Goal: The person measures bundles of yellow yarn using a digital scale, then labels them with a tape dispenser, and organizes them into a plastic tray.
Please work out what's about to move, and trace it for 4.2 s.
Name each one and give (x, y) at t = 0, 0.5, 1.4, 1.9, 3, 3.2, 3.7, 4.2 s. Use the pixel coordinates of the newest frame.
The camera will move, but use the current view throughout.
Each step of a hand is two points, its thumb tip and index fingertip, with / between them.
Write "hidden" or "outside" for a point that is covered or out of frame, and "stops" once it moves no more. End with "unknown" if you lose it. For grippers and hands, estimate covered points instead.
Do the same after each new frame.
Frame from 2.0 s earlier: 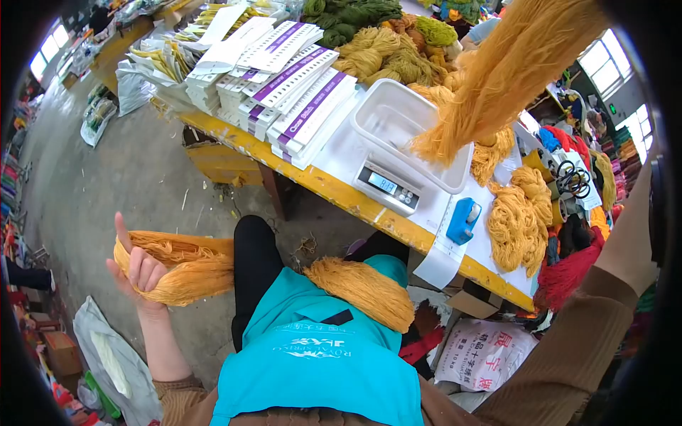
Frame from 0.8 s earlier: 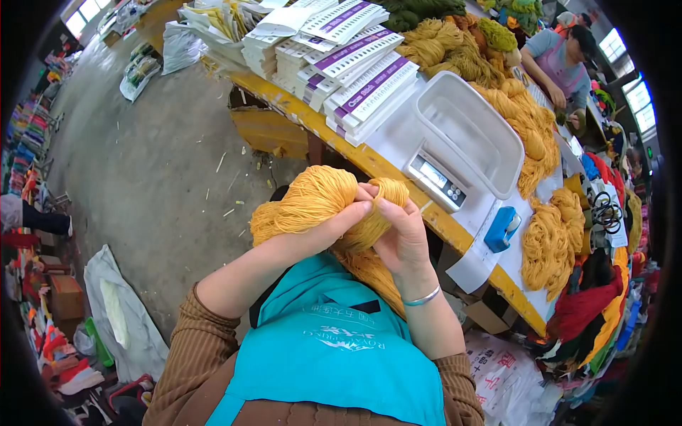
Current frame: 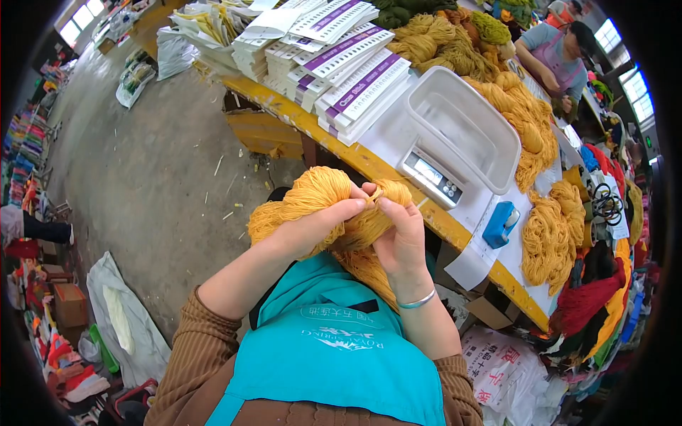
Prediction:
yellow yarn bundle: (378, 208) (379, 210) (390, 198) (388, 197) (364, 226) (356, 259) (379, 272) (374, 267)
yellow yarn bundle: (306, 202) (307, 202) (314, 199) (309, 214) (228, 252) (308, 242) (337, 248) (330, 243)
left hand: (361, 200)/(365, 204) (362, 203)/(363, 205) (365, 202)/(367, 200) (321, 167)/(322, 177) (234, 239)/(260, 216) (356, 239)/(367, 247) (370, 266)/(360, 289) (361, 260)/(358, 283)
right hand: (386, 200)/(378, 185) (386, 201)/(381, 189) (379, 204)/(377, 189) (408, 199)/(403, 198) (380, 233)/(384, 231) (369, 259)/(372, 254) (506, 228)/(529, 219) (492, 237)/(522, 224)

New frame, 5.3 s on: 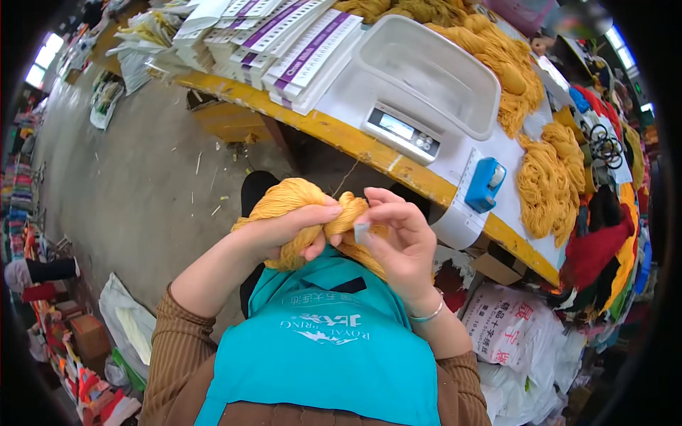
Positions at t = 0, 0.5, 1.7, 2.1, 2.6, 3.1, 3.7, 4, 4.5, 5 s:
yellow yarn bundle: (346, 213) (325, 216) (320, 211) (336, 217) (334, 209) (333, 215) (334, 202) (335, 198) (323, 216) (315, 201)
yellow yarn bundle: (286, 204) (267, 211) (264, 222) (264, 222) (270, 218) (266, 226) (264, 209) stops
small white label: (362, 230) (339, 196) (332, 214) (329, 211) (326, 207) (324, 214) (323, 200) (327, 198) (325, 201) (325, 204)
left hand: (340, 208)/(342, 230) (326, 195)/(323, 203) (330, 214)/(333, 210) (325, 209)/(328, 207) (321, 207)/(321, 207) (320, 216)/(320, 215) (318, 196)/(318, 198) (322, 188)/(323, 193) (322, 185)/(325, 197) (325, 212)/(324, 205)
right hand: (363, 236)/(373, 214) (335, 214)/(331, 182) (339, 221)/(336, 210) (351, 223)/(368, 173) (500, 198)/(496, 199) (503, 190)/(503, 195) (488, 200)/(489, 205) (453, 213)/(451, 215) (334, 197)/(331, 193) (333, 196)/(333, 191)

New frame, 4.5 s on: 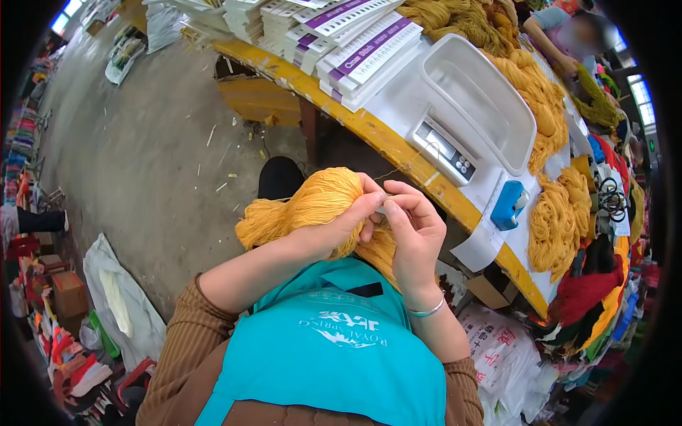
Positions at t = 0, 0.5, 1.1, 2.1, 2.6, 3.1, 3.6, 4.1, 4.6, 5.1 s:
yellow yarn bundle: (376, 224) (371, 207) (383, 244) (394, 242) (460, 298) hidden hidden hidden hidden hidden
yellow yarn bundle: (314, 204) (314, 206) (310, 224) (332, 209) (285, 175) (325, 214) (309, 214) (305, 198) (250, 167) (176, 126)
small white label: (380, 209) (381, 213) hidden (414, 243) (505, 325) hidden hidden hidden hidden hidden
left hand: (382, 192)/(379, 204) (381, 221)/(378, 213) (378, 230)/(375, 229) (383, 244)/(384, 246) (315, 211)/(332, 192) (339, 223)/(381, 183) (301, 226)/(321, 199) (271, 175)/(287, 199) (102, 240)/(106, 244) (99, 255)/(106, 257)
right hand: (390, 207)/(388, 202) (390, 206)/(390, 200) (403, 212)/(383, 222) (426, 253)/(431, 243) (537, 354)/(536, 344) (448, 277)/(453, 257) (345, 212)/(328, 198) (364, 187)/(366, 202) (394, 55)/(381, 87) unknown

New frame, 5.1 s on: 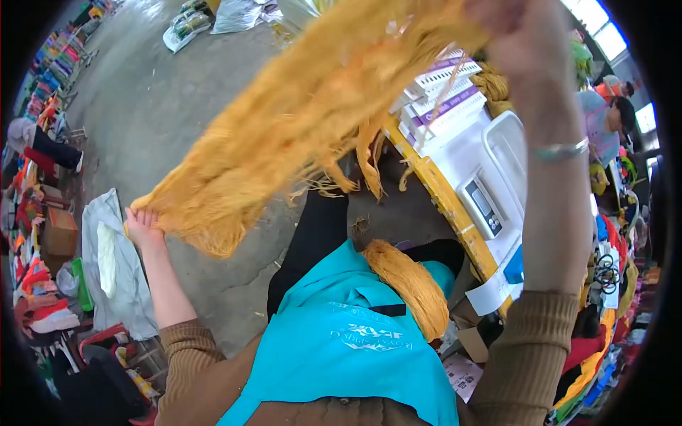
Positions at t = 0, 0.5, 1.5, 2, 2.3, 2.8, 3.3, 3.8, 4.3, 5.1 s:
yellow yarn bundle: (304, 117) (315, 154) (208, 256) (199, 264) (261, 233) (274, 209) (240, 211) (168, 246) (167, 304) (183, 253)
yellow yarn bundle: hidden hidden (449, 87) (439, 145) (345, 213) (336, 226) (375, 210) (447, 110) (450, 113) (557, 114)
left hand: (126, 208)/(134, 212) (137, 217)/(139, 223) (134, 267)/(137, 275) (140, 276)/(145, 264) (269, 232)/(271, 216) (285, 205)/(285, 202) (216, 194)/(214, 204) (104, 252)/(108, 255) (101, 297)/(103, 299) (157, 250)/(151, 257)
right hand: outside (536, 72)/(538, 84) outside/(503, 9) (521, 78)/(508, 82) (340, 203)/(340, 197) (328, 241)/(329, 238) (403, 198)/(410, 206) (477, 60)/(469, 54) (507, 43)/(506, 42) unknown

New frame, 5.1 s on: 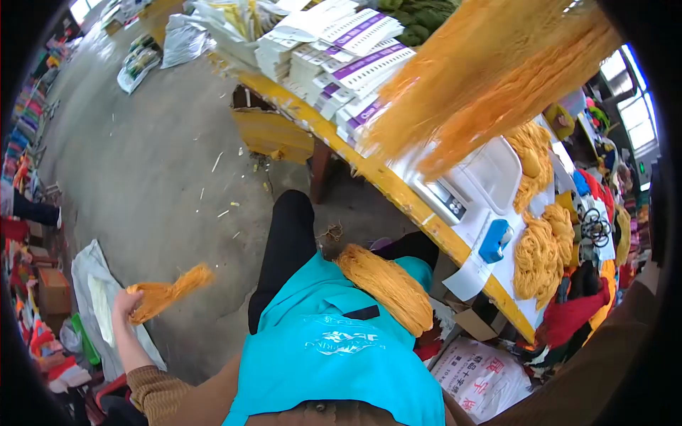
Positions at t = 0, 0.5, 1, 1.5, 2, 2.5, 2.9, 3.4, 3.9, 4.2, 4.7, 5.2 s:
yellow yarn bundle: (165, 293) (178, 287) (222, 259) (235, 251) (288, 233) (328, 221) (359, 215) (383, 193) (387, 191) (388, 191) (380, 195) (354, 192)
yellow yarn bundle: (496, 80) (517, 116) (473, 145) (478, 153) (478, 153) (480, 151) (473, 151) (482, 156) (482, 155) (483, 155) (490, 159) (533, 129)
left hand: (141, 294)/(137, 301) (145, 269)/(147, 279) (170, 253)/(174, 260) (191, 234)/(207, 222) (261, 201)/(273, 199) (334, 187)/(362, 180) (379, 193)/(393, 199) (474, 179)/(478, 178) (470, 179)/(475, 178) (473, 176)/(475, 178) (454, 165)/(463, 171) (332, 97)/(345, 111)

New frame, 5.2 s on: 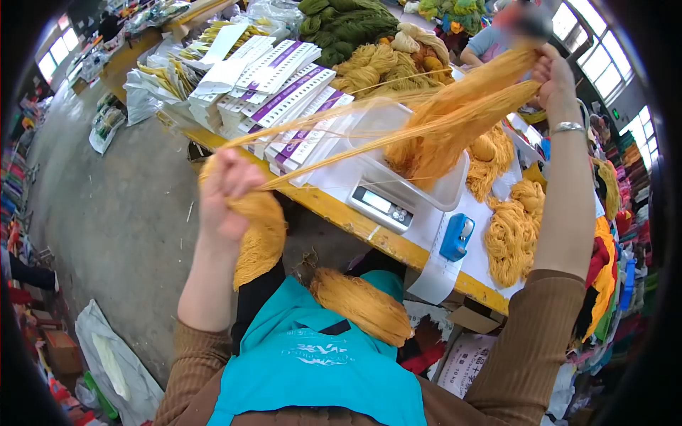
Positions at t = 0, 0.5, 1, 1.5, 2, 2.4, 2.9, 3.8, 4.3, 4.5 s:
yellow yarn bundle: (256, 229) (193, 271) (153, 313) (179, 301) (185, 274) (181, 282) (182, 281) (175, 286) (235, 265) (247, 267)
yellow yarn bundle: (464, 112) (488, 93) (478, 85) (401, 151) (402, 161) (399, 159) (398, 156) (387, 187) (288, 260) (304, 259)
left hand: (220, 151)/(231, 161) (123, 271)/(125, 273) (112, 299)/(115, 296) (126, 295)/(129, 293) (129, 264)/(136, 246) (124, 267)/(129, 252) (127, 270)/(131, 257) (161, 263)/(192, 242) (265, 256)/(294, 239) (279, 260)/(306, 247)

